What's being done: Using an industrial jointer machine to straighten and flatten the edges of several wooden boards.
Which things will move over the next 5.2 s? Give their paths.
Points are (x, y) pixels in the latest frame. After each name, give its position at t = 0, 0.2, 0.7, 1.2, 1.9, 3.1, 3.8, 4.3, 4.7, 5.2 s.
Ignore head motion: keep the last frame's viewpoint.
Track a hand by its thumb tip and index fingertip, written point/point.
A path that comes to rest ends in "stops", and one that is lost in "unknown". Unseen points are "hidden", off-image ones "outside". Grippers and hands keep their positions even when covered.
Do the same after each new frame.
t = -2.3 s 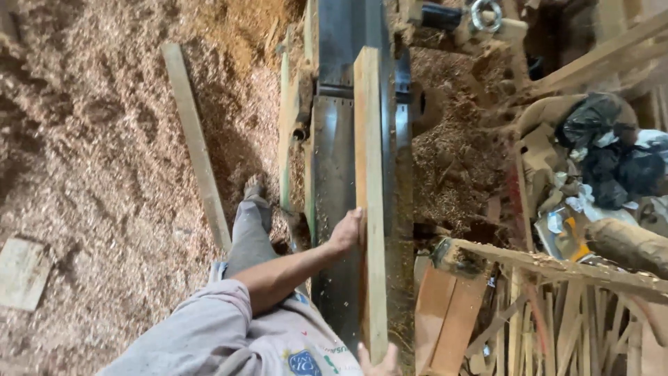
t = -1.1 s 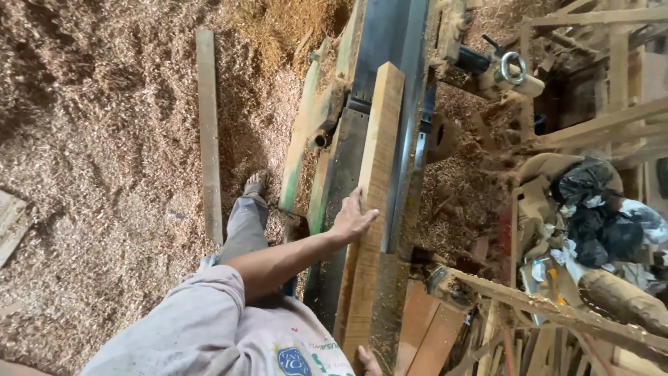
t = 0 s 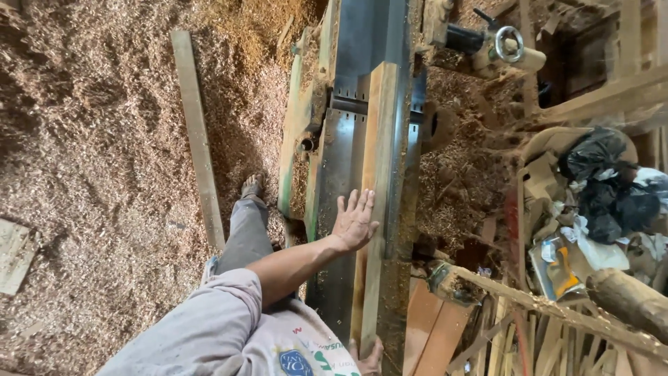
long pale wooden board: (374, 221) (376, 206) (374, 159) (372, 152) (375, 96) (367, 254) (371, 184) (372, 142) (373, 96) (377, 42)
left hand: (378, 221)/(373, 191) (380, 208)/(374, 179) (379, 168)/(374, 138) (312, 94)/(303, 74) (198, 204)/(177, 200) (364, 284)/(368, 245) (373, 210)/(375, 173) (375, 153)/(377, 117) (382, 71)/(378, 46) (226, 119)/(213, 110)
right hand: (352, 340)/(378, 337) (354, 317)/(381, 306) (364, 239)/(374, 223) (368, 157)/(381, 137) (375, 80)/(381, 59) (351, 337)/(367, 322) (353, 313)/(368, 296) (360, 252)/(369, 238) (363, 177)/(373, 160) (375, 72)/(379, 60)

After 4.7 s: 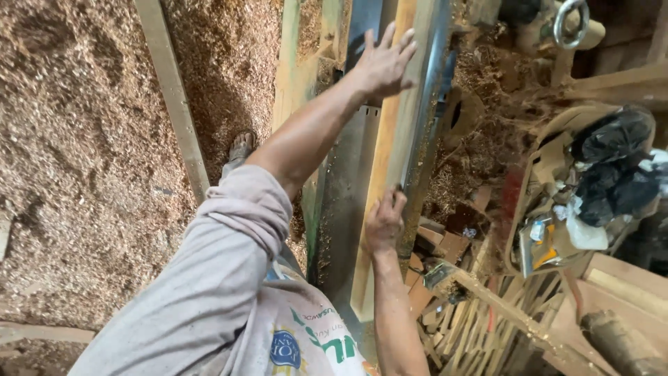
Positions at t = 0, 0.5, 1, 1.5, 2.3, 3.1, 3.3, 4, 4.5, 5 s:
long pale wooden board: (402, 110) (415, 29) outside outside (389, 143) (370, 271) (372, 259) (383, 214) (390, 168) (395, 110)
left hand: (419, 82)/(417, 40) (219, 121)/(202, 106) (180, 207)/(174, 216) (186, 154)/(178, 159) (401, 134)/(392, 96) (376, 276)/(376, 244) (380, 265)/(378, 231) (389, 222)/(388, 184) (396, 164)/(397, 124) (403, 82)/(409, 38)
right hand: (381, 201)/(393, 183) (407, 71)/(413, 56) outside outside (367, 254)/(379, 239) (347, 372)/(362, 361) (349, 361)/(361, 354) (355, 330)/(366, 320) (362, 287)/(374, 277) (371, 229)/(383, 215)

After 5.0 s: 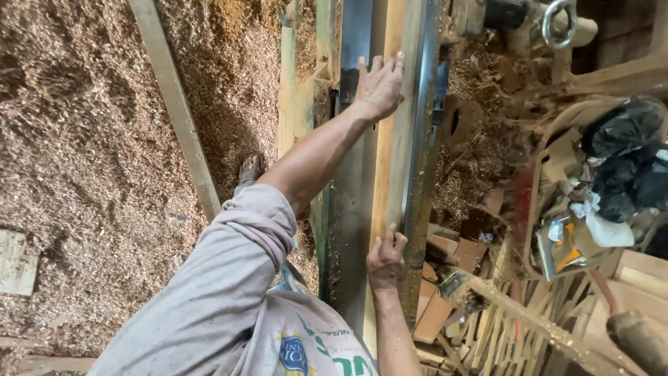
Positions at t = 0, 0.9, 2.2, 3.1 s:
long pale wooden board: (395, 120) (400, 36) outside outside
left hand: (400, 92)/(401, 50) outside (189, 180)/(188, 192) (231, 147)/(240, 150)
right hand: (381, 239)/(392, 224) (393, 108)/(402, 88) outside outside

